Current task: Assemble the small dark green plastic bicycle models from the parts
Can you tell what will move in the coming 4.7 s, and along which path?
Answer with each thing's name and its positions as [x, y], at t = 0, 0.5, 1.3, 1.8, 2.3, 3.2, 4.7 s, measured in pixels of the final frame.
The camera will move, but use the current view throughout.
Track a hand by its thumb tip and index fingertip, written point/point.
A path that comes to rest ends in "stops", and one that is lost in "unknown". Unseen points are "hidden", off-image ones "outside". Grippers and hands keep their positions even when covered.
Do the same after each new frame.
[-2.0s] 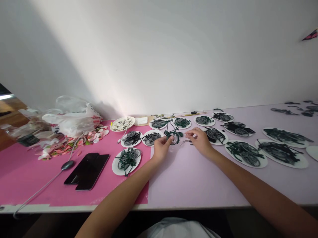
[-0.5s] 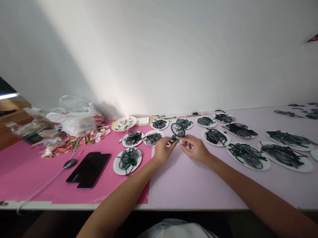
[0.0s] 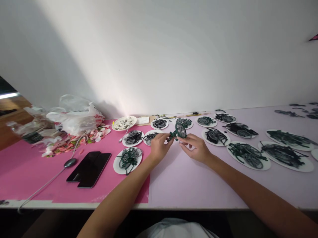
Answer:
small black-handled screwdriver: [186, 144] [188, 141] [186, 141] [186, 141] [187, 141] [188, 141] [191, 132]
left hand: [173, 138]/[172, 137] [175, 137]/[170, 144] [178, 136]/[167, 146] [177, 137]/[170, 146] [178, 139]/[173, 146] [179, 140]/[174, 147] [175, 136]/[174, 141]
right hand: [181, 145]/[176, 139] [181, 140]/[179, 140] [179, 140]/[178, 142] [179, 141]/[178, 142] [179, 140]/[177, 143] [179, 140]/[179, 144] [191, 128]/[187, 132]

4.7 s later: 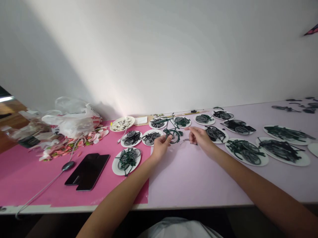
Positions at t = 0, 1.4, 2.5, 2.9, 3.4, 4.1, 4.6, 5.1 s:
dark green model bicycle: [170, 130] [170, 130] [170, 130] [169, 128] [159, 124] [160, 124] [168, 130] [169, 132]
small black-handled screwdriver: [189, 130] [194, 132] [195, 132] [197, 128] [192, 129] [181, 140] stops
left hand: [173, 135]/[173, 140] [173, 135]/[170, 142] [173, 135]/[170, 142] [172, 134]/[170, 140] [166, 131]/[164, 139] [166, 131]/[164, 139] [169, 133]/[167, 142] [171, 133]/[169, 142]
right hand: [189, 127]/[185, 131] [195, 132]/[193, 133] [191, 133]/[191, 135] [193, 128]/[192, 126] [193, 129]/[188, 129] [180, 139]/[178, 140] [178, 141]/[174, 142] [179, 141]/[174, 143]

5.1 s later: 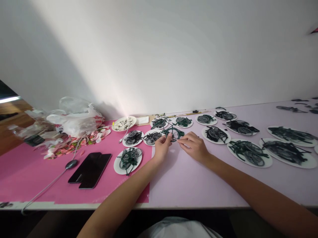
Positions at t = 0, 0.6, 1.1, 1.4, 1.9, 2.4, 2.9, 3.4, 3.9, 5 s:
small black-handled screwdriver: [183, 139] [183, 139] [184, 139] [184, 139] [186, 140] [187, 140] [192, 136] [193, 138] [195, 140] [196, 143]
left hand: [172, 133]/[171, 142] [173, 134]/[170, 143] [173, 135]/[172, 142] [173, 135]/[171, 143] [174, 134]/[172, 142] [177, 138]/[172, 143] [176, 137]/[171, 142] [176, 137]/[170, 142] [175, 137]/[170, 143] [173, 136]/[169, 142]
right hand: [181, 141]/[175, 143] [182, 141]/[177, 142] [182, 140]/[178, 141] [181, 142]/[178, 143] [179, 144]/[177, 144] [177, 146]/[177, 146] [187, 136]/[187, 137] [184, 141]/[185, 143] [197, 126]/[194, 126] [197, 145]/[196, 145]

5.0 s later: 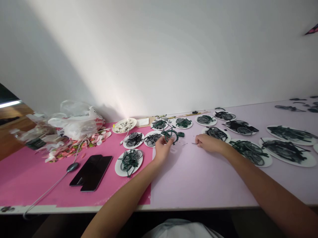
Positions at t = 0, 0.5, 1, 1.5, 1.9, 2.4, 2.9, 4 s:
small black-handled screwdriver: [196, 143] [197, 129] [195, 135] [194, 140] [192, 145] hidden hidden [204, 142]
right hand: [197, 146]/[197, 146] [198, 131]/[196, 127] [197, 136]/[194, 131] [195, 140]/[194, 140] [187, 143]/[187, 145] [186, 144]/[188, 146] [185, 139]/[186, 141] [181, 142]/[181, 142]

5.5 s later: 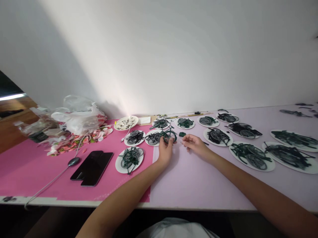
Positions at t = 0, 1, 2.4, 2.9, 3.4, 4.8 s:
dark green model bicycle: [167, 134] [168, 134] [174, 133] stops
left hand: [173, 136]/[170, 139] [173, 137]/[170, 139] [179, 141]/[175, 140] [180, 141]/[176, 142] stops
right hand: [182, 142]/[184, 141] [183, 141]/[184, 141] [180, 146]/[178, 146] [181, 143]/[179, 143] [181, 143]/[180, 143] [182, 143]/[181, 144]

